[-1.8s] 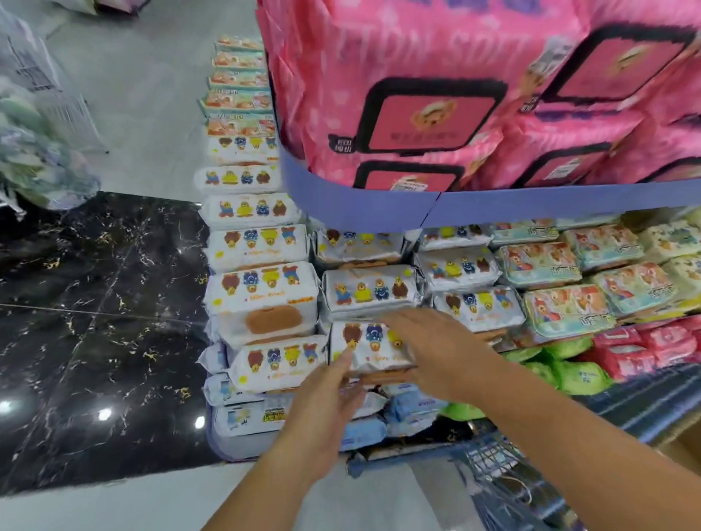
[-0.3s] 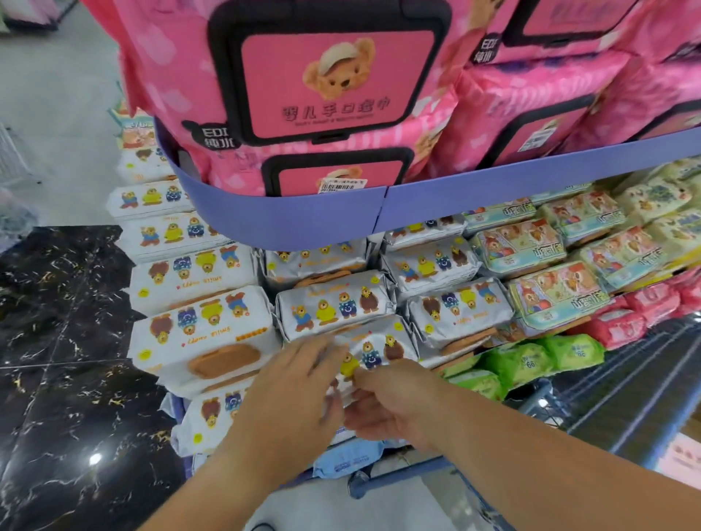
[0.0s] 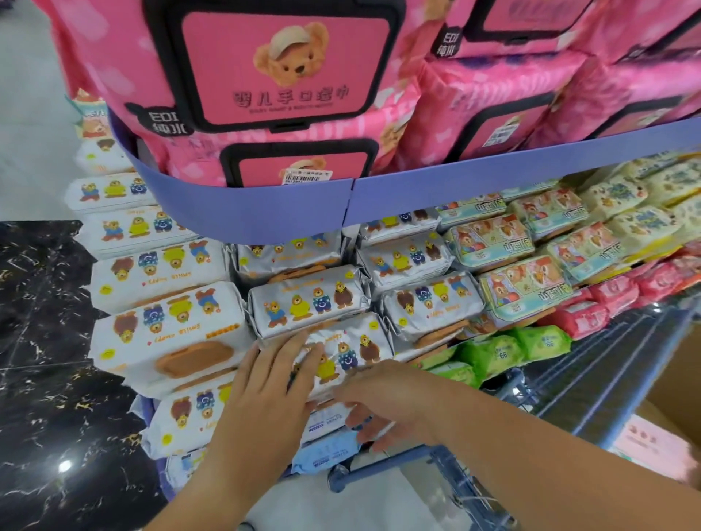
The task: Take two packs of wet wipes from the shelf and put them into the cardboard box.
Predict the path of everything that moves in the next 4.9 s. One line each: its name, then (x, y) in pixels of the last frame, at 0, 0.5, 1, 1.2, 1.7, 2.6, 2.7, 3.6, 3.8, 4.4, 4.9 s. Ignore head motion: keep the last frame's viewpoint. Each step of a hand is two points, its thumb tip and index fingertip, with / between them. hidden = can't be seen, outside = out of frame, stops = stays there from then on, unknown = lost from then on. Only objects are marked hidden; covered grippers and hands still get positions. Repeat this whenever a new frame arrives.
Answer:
white bear-print wipes pack with brown lid: (342, 356) (337, 370) (335, 370) (335, 363) (338, 370) hidden hidden hidden hidden (336, 368) (336, 368)
large white wipes pack with family cartoon: hidden hidden hidden hidden hidden (640, 489) (625, 485) (623, 462) (626, 468) outside hidden
left hand: (305, 414)/(306, 349) (315, 432)/(297, 344) (296, 409)/(290, 340) (300, 404)/(279, 338) (320, 467)/(287, 367) (638, 437)/(643, 366) (644, 443)/(648, 366) (648, 446)/(661, 364) (647, 448)/(658, 365) outside unknown
right hand: (334, 384)/(343, 401) (344, 369)/(360, 383) (356, 363)/(367, 365) (357, 359)/(366, 373) (425, 381)/(435, 321) (611, 458)/(588, 460) (598, 444)/(573, 446) (631, 455)/(619, 447) (632, 455)/(616, 453) outside unknown

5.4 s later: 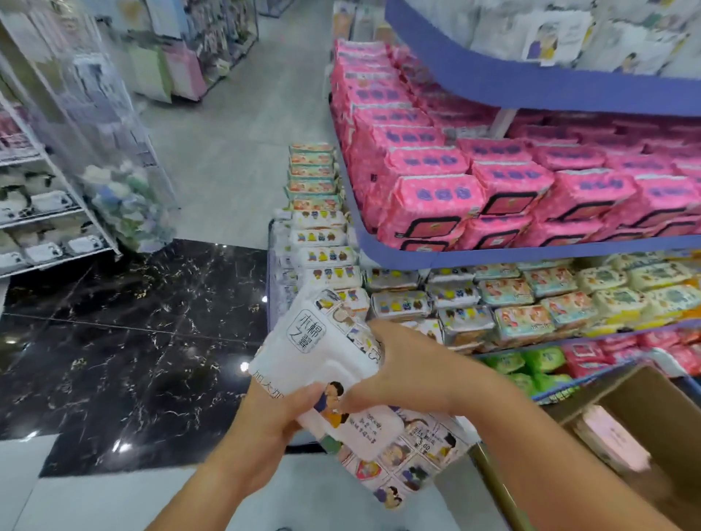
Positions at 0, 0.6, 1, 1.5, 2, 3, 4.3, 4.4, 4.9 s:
large white wipes pack with family cartoon: (356, 400) outside hidden hidden outside outside outside stops
left hand: (333, 399)/(324, 359) outside unknown
right hand: (338, 407)/(345, 347) outside unknown

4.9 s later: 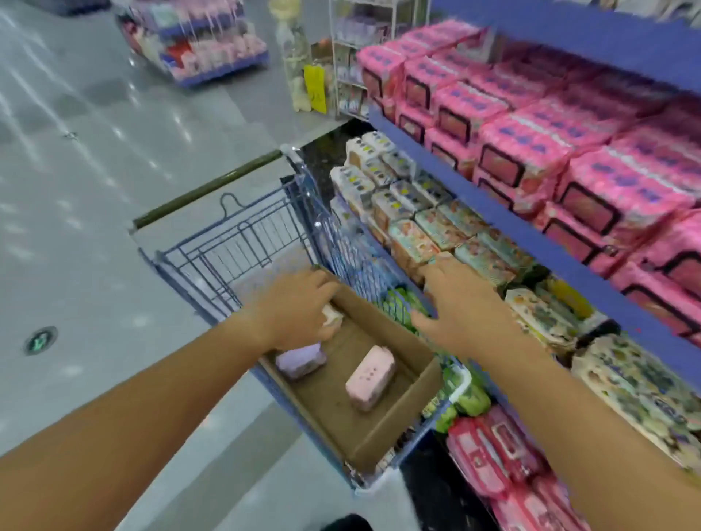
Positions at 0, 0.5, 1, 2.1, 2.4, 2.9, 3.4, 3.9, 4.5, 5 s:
pale pink baby wipes pack: (370, 377) (370, 377) (370, 373) (375, 336) (489, 356) outside hidden hidden outside hidden
purple wipes pack: (300, 359) (300, 359) (307, 360) (339, 286) (414, 259) outside hidden outside hidden hidden
left hand: (337, 325)/(332, 298) (292, 348)/(288, 340) (305, 371)/(302, 355) (341, 290)/(349, 286) (405, 270)/(428, 256) outside unknown
right hand: (409, 309)/(421, 280) (337, 372)/(358, 361) (346, 372)/(392, 374) (369, 349)/(396, 321) (465, 380)/(517, 336) unknown

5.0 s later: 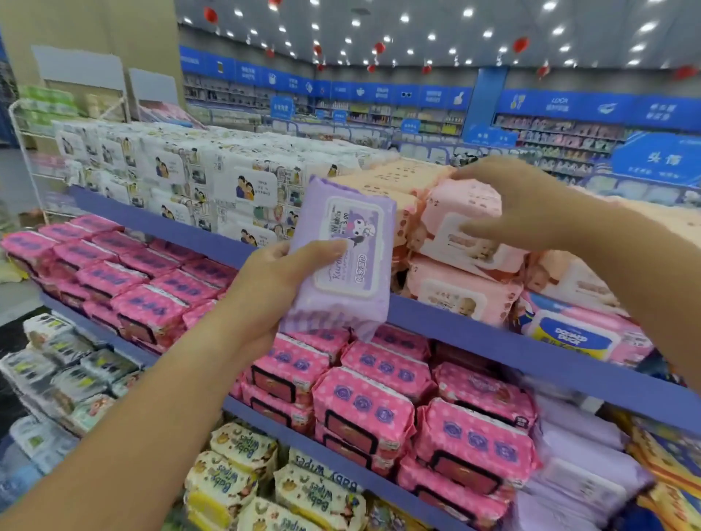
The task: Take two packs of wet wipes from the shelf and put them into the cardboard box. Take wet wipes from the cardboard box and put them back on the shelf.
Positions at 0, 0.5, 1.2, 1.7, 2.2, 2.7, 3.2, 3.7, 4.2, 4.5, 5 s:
purple wipes pack: (345, 257) (502, 370) (646, 510) (605, 518) outside hidden hidden hidden hidden hidden hidden
left hand: (342, 250)/(346, 248) (519, 402)/(521, 370) outside/(623, 489) outside/(600, 473) outside/(522, 459) outside outside outside outside outside outside
right hand: (461, 227)/(449, 176) (564, 387)/(559, 307) outside/(665, 496) outside/(638, 514) outside/(557, 501) outside outside outside outside outside outside

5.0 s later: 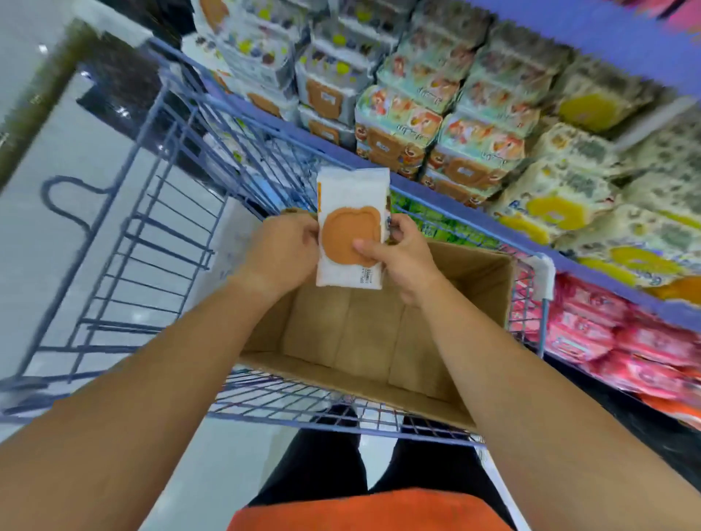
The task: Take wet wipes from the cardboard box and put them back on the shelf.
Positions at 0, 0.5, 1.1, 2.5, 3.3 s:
white bear-print wipes pack with brown lid: (352, 229) (494, 171) (655, 342) outside outside
left hand: (303, 236)/(322, 238) (562, 101)/(458, 74) unknown
right hand: (355, 250)/(376, 226) (623, 178)/(560, 113) unknown

